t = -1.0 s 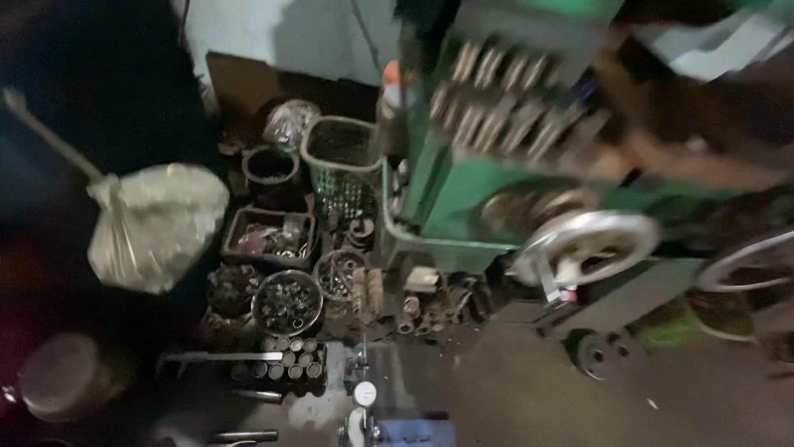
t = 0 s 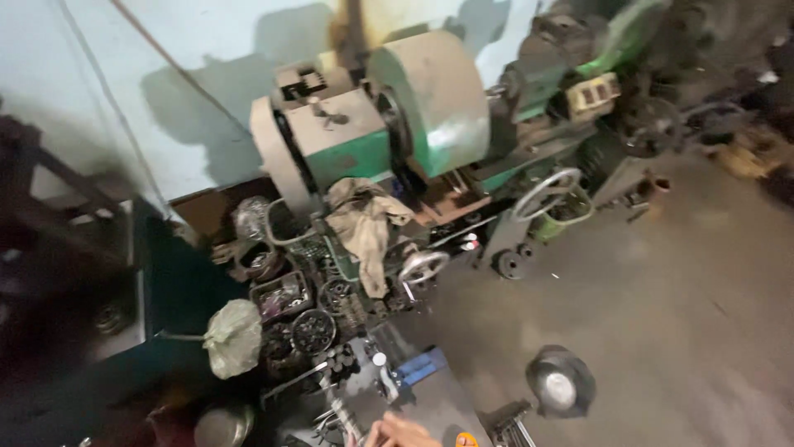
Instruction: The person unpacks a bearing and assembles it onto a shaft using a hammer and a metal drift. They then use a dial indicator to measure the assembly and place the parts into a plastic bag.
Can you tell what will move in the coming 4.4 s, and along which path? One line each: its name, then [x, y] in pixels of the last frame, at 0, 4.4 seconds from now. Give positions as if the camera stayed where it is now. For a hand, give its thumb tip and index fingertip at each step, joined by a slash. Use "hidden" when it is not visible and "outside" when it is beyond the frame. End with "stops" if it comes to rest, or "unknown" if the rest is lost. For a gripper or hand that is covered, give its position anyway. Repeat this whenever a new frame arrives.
left hand: [403, 429]/[401, 425] [494, 235]/[494, 230]

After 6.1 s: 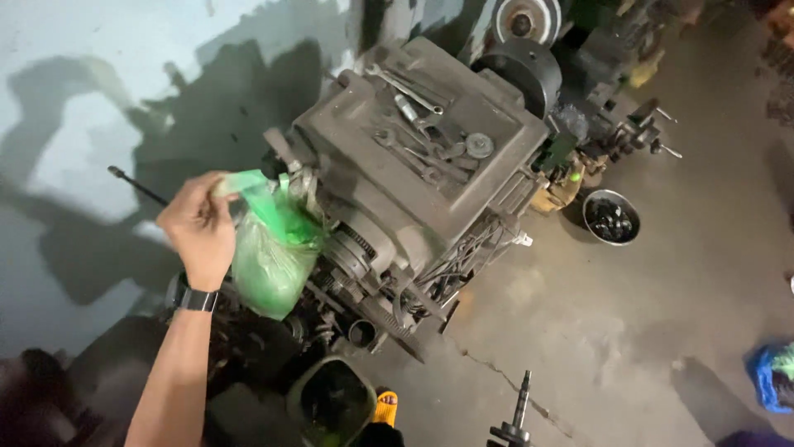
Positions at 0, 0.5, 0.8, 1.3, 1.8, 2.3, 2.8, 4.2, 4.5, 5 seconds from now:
green plastic bag: [263, 204] [259, 376] [400, 410] outside outside outside outside [551, 416] outside outside
left hand: [216, 188]/[220, 176] [399, 353]/[406, 337] outside/[559, 444] outside [457, 425]/[466, 420] [419, 429]/[410, 433] outside [586, 384]/[579, 388] outside outside

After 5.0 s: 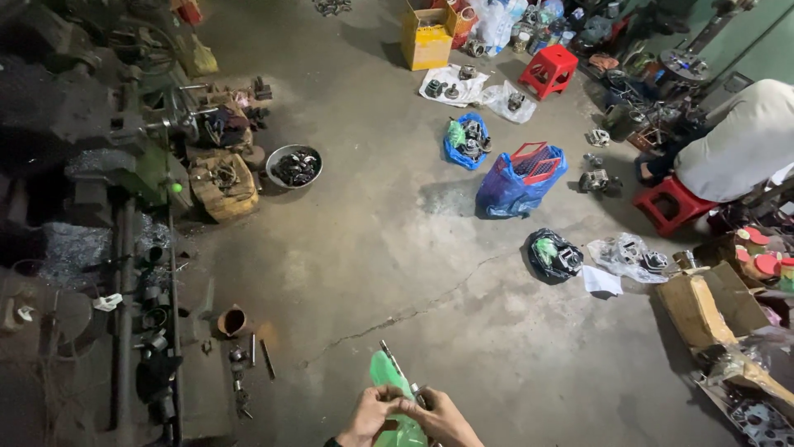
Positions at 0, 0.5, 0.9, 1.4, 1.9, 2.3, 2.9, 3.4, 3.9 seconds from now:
steel crankshaft assembly: [413, 395] [419, 372] [433, 367] [445, 325] [471, 318] [478, 317] [453, 260] [445, 256] [429, 376]
green plastic bag: [395, 404] [382, 376] [406, 364] [373, 283] [318, 231] [347, 288] [385, 292] [450, 327] [413, 372]
left hand: [404, 396]/[407, 397] [335, 363]/[327, 362] [378, 359]/[384, 338] [362, 257]/[361, 256] [352, 237]/[345, 235] [344, 247]/[339, 247] [407, 273]/[409, 279] [396, 256]/[400, 264] [366, 333]/[377, 337]
right hand: [403, 402]/[409, 403] [425, 377]/[424, 378] [445, 370]/[446, 374] [456, 320]/[461, 334] [475, 313]/[473, 321] [476, 311]/[476, 320] [449, 255]/[449, 266] [444, 264]/[447, 270] [428, 390]/[434, 388]

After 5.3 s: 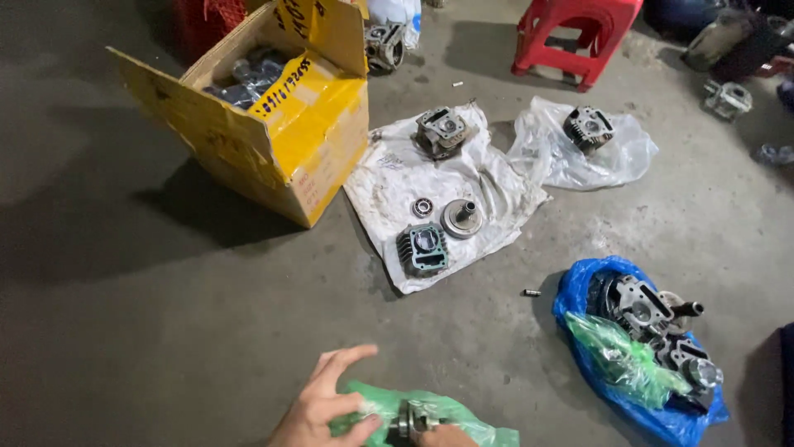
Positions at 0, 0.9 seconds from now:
steel crankshaft assembly: [411, 422] outside
green plastic bag: [422, 418] outside
left hand: [375, 424]/[369, 415] outside
right hand: [418, 441]/[411, 433] outside

